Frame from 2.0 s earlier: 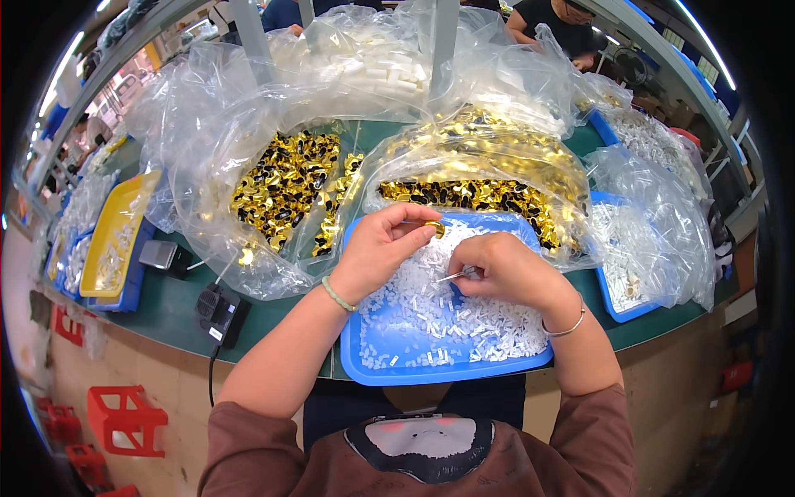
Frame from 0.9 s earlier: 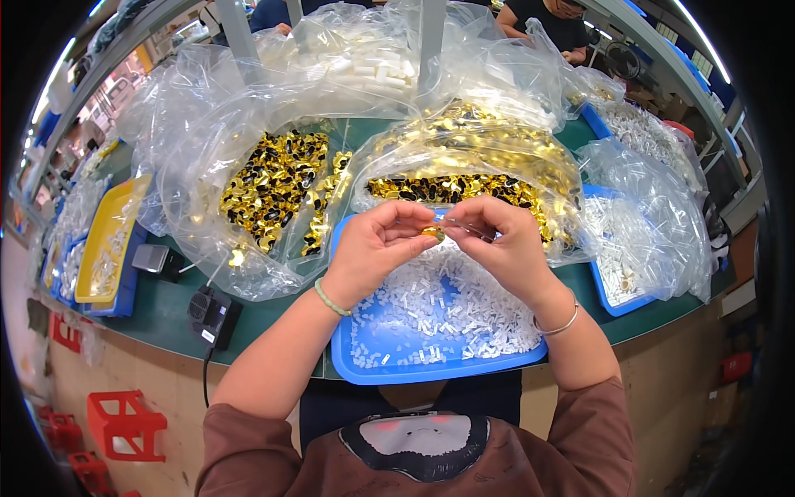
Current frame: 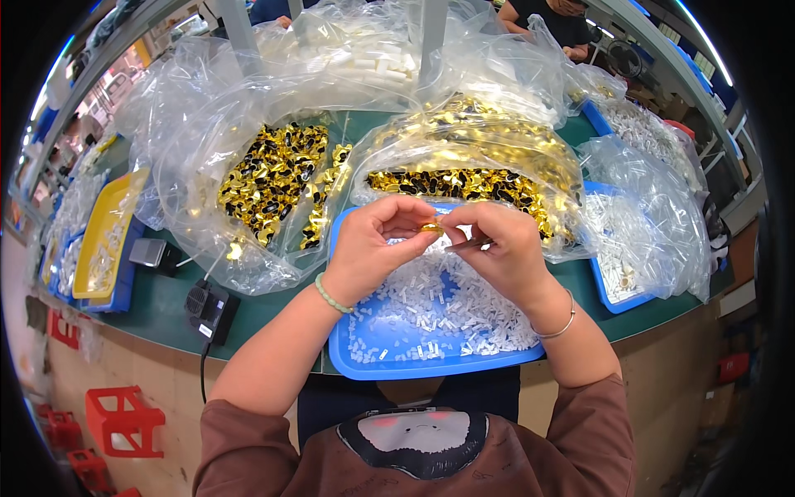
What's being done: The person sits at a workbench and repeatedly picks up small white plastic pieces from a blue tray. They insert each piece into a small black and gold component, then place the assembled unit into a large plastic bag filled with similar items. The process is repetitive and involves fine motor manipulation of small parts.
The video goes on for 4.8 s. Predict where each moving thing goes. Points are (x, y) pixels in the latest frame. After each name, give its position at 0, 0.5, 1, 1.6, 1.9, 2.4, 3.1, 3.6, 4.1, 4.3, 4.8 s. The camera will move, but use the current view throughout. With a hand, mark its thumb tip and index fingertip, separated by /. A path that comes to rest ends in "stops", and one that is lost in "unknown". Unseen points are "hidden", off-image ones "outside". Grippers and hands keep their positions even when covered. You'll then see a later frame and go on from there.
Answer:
metal tweezers: (470, 244) (462, 248) (480, 236) (463, 244) (465, 225) (476, 209) (455, 229) (453, 229) (460, 229) (454, 233) (475, 211)
black and gold component: (430, 229) (431, 227) (425, 220) (406, 200) (415, 216) (424, 224) (428, 230) (429, 229) (434, 226) (428, 231) (422, 233)
left hand: (429, 238)/(428, 213) (432, 235)/(429, 211) (423, 226)/(420, 194) (397, 200)/(409, 185) (406, 208)/(419, 196) (414, 214)/(431, 208) (418, 219)/(437, 212) (419, 221)/(437, 212) (423, 228)/(438, 217) (424, 232)/(441, 219) (422, 233)/(435, 227)
right hand: (453, 235)/(454, 226) (454, 239)/(452, 228) (457, 234)/(451, 217) (470, 253)/(469, 243) (462, 237)/(461, 228) (458, 224)/(456, 214) (440, 235)/(442, 224) (440, 234)/(446, 221) (446, 237)/(436, 217) (442, 242)/(437, 223) (453, 223)/(452, 210)

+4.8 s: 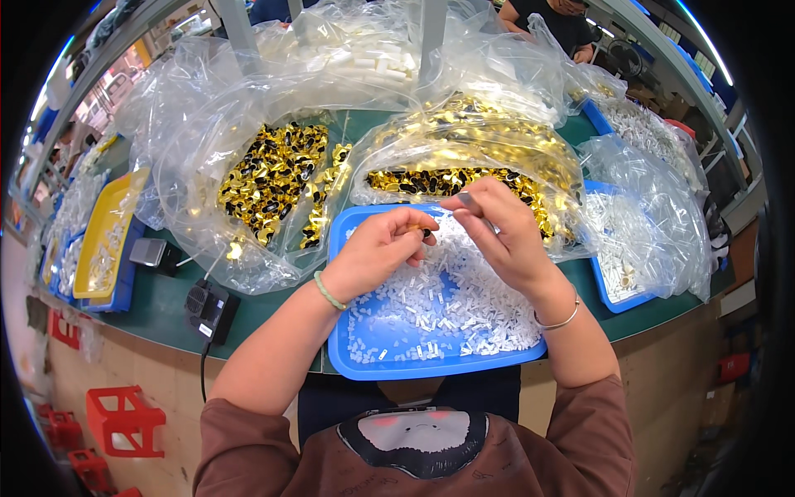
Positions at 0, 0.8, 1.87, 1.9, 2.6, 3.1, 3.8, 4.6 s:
metal tweezers: (477, 210) (488, 199) (474, 243) (474, 241) (506, 196) (492, 190) (472, 205) (451, 249)
black and gold component: (424, 232) (411, 214) (420, 216) (420, 216) (407, 213) hidden hidden hidden
black and gold component: hidden hidden hidden hidden hidden hidden (448, 213) (417, 208)
left hand: (424, 232)/(437, 226) (408, 215)/(423, 202) (414, 217)/(428, 203) (414, 216)/(428, 203) (400, 207)/(418, 200) (326, 168)/(349, 157) (431, 236)/(439, 199) (412, 210)/(419, 193)
right hand: (456, 222)/(454, 209) (470, 205)/(470, 197) (444, 236)/(442, 228) (445, 235)/(443, 226) (478, 198)/(481, 184) (489, 199)/(490, 190) (459, 218)/(464, 209) (460, 260)/(461, 250)

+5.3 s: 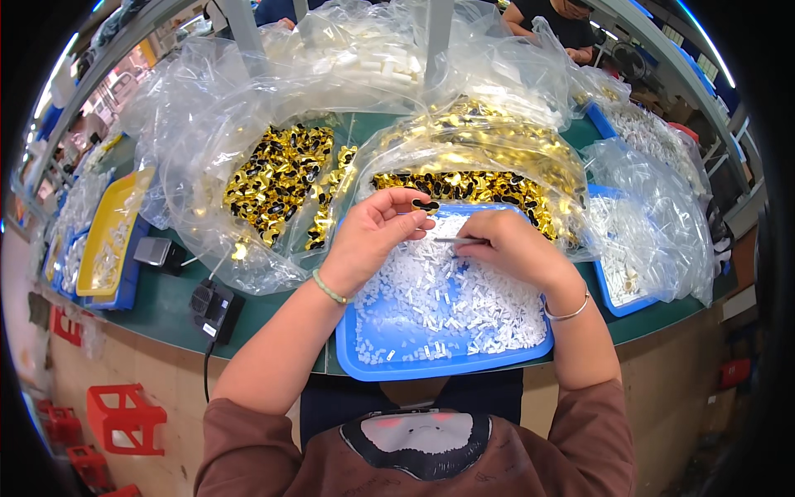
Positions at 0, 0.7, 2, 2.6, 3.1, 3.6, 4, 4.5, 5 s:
metal tweezers: (460, 241) (474, 224) (466, 217) (464, 216) (465, 227) (463, 236) (468, 232) (479, 223) (479, 217)
black and gold component: (425, 205) (440, 224) (437, 233) (435, 235) (438, 240) (435, 239) (420, 205) (428, 214) (437, 228)
left hand: (420, 214)/(425, 197) (429, 221)/(442, 219) (431, 224)/(448, 220) (432, 226)/(448, 222) (435, 234)/(449, 230) (432, 236)/(444, 232) (413, 211)/(418, 196) (422, 218)/(429, 204) (428, 231)/(438, 217)
right hand: (465, 255)/(464, 244) (457, 230)/(454, 222) (453, 238)/(449, 230) (452, 236)/(450, 230) (452, 245)/(452, 238) (452, 244)/(448, 232) (469, 244)/(466, 229) (462, 234)/(463, 227) (459, 233)/(466, 230)

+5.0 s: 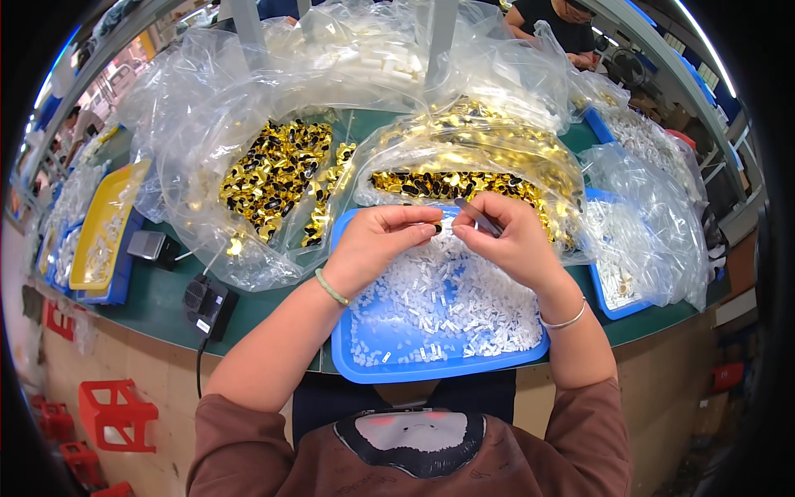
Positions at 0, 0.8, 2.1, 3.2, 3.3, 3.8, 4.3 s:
metal tweezers: (478, 217) (462, 229) (451, 226) (474, 212) (476, 211) (512, 198) (511, 216)
black and gold component: (436, 227) (437, 230) (434, 229) (438, 222) (435, 223) (434, 231) (418, 223)
left hand: (427, 230)/(437, 216) (435, 242)/(441, 221) (433, 239)/(435, 223) (432, 233)/(440, 219) (427, 229)/(437, 216) (428, 233)/(436, 226) (414, 219)/(426, 214)
right hand: (458, 233)/(465, 230) (455, 239)/(461, 230) (447, 230)/(456, 229) (455, 217)/(466, 217) (458, 212)/(467, 213) (487, 200)/(473, 185) (501, 195)/(489, 222)

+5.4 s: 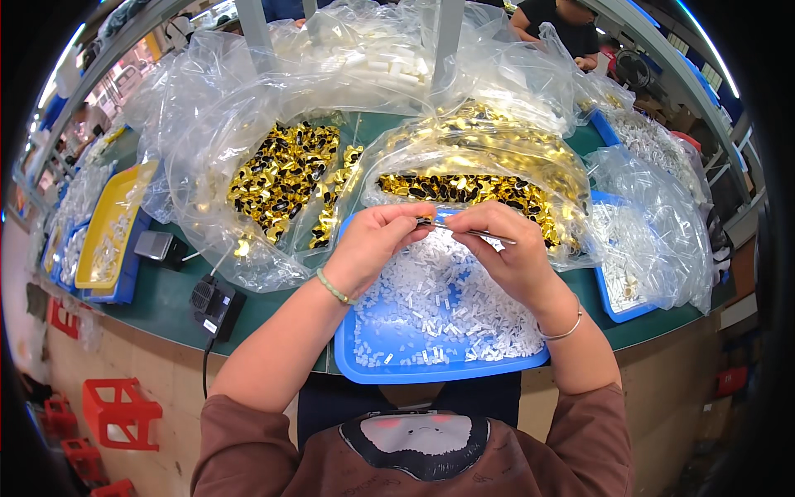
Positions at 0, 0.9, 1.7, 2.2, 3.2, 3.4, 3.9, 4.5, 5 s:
metal tweezers: (472, 232) (473, 235) (534, 207) (476, 236) (500, 160) (477, 165) (419, 196) (436, 244) (487, 218)
black and gold component: (424, 221) (420, 220) (381, 180) hidden hidden hidden hidden hidden hidden
handful of black and gold components: hidden hidden hidden hidden (473, 182) (459, 188) (424, 235) (403, 263) (440, 259)
left hand: (416, 218)/(431, 209) (410, 217)/(427, 209) (357, 180)/(371, 170) (402, 196)/(415, 190) (408, 200)/(404, 179) (406, 193)/(401, 174) (380, 174)/(397, 175) (398, 181)/(423, 198) (427, 240)/(428, 216)
right hand: (458, 239)/(456, 226) (461, 240)/(459, 228) (502, 205)/(499, 193) (481, 254)/(481, 241) (478, 162)/(492, 160) (454, 175)/(462, 160) (405, 221)/(407, 185) (447, 262)/(430, 259) (481, 225)/(477, 220)

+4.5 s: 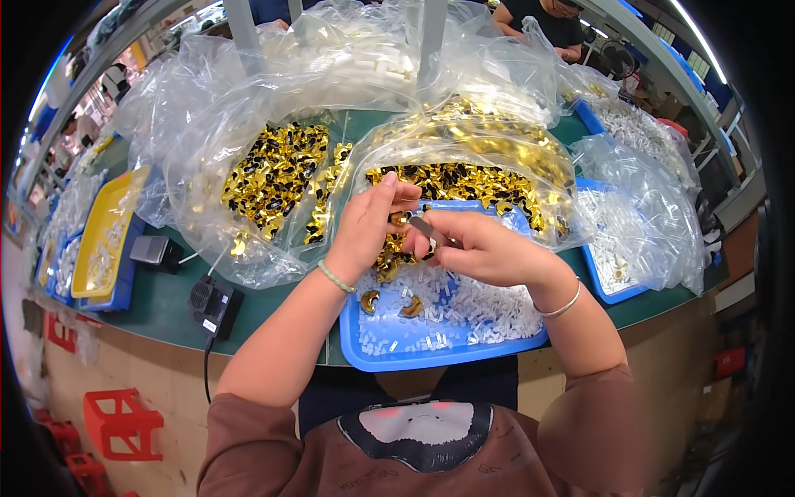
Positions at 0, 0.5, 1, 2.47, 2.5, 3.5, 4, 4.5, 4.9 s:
metal tweezers: (430, 232) (477, 206) (475, 221) (496, 217) (494, 218) (481, 206) (473, 213) stops
handful of black and gold components: (400, 251) (438, 244) stops
black and gold component: hidden hidden (431, 220) (407, 187) (408, 188) (434, 214) stops
left hand: (390, 173)/(414, 190) (420, 230)/(420, 207) (429, 232)/(438, 212) (406, 198)/(408, 178) (408, 199)/(410, 179) (429, 229)/(435, 205) (434, 231)/(439, 198) stops
right hand: (441, 249)/(425, 246) (471, 213)/(467, 209) (455, 237)/(453, 220) (493, 233)/(494, 223) (491, 235)/(493, 226) (458, 218)/(460, 214) (451, 220)/(452, 213) (450, 220)/(452, 215) (453, 217)/(457, 210)

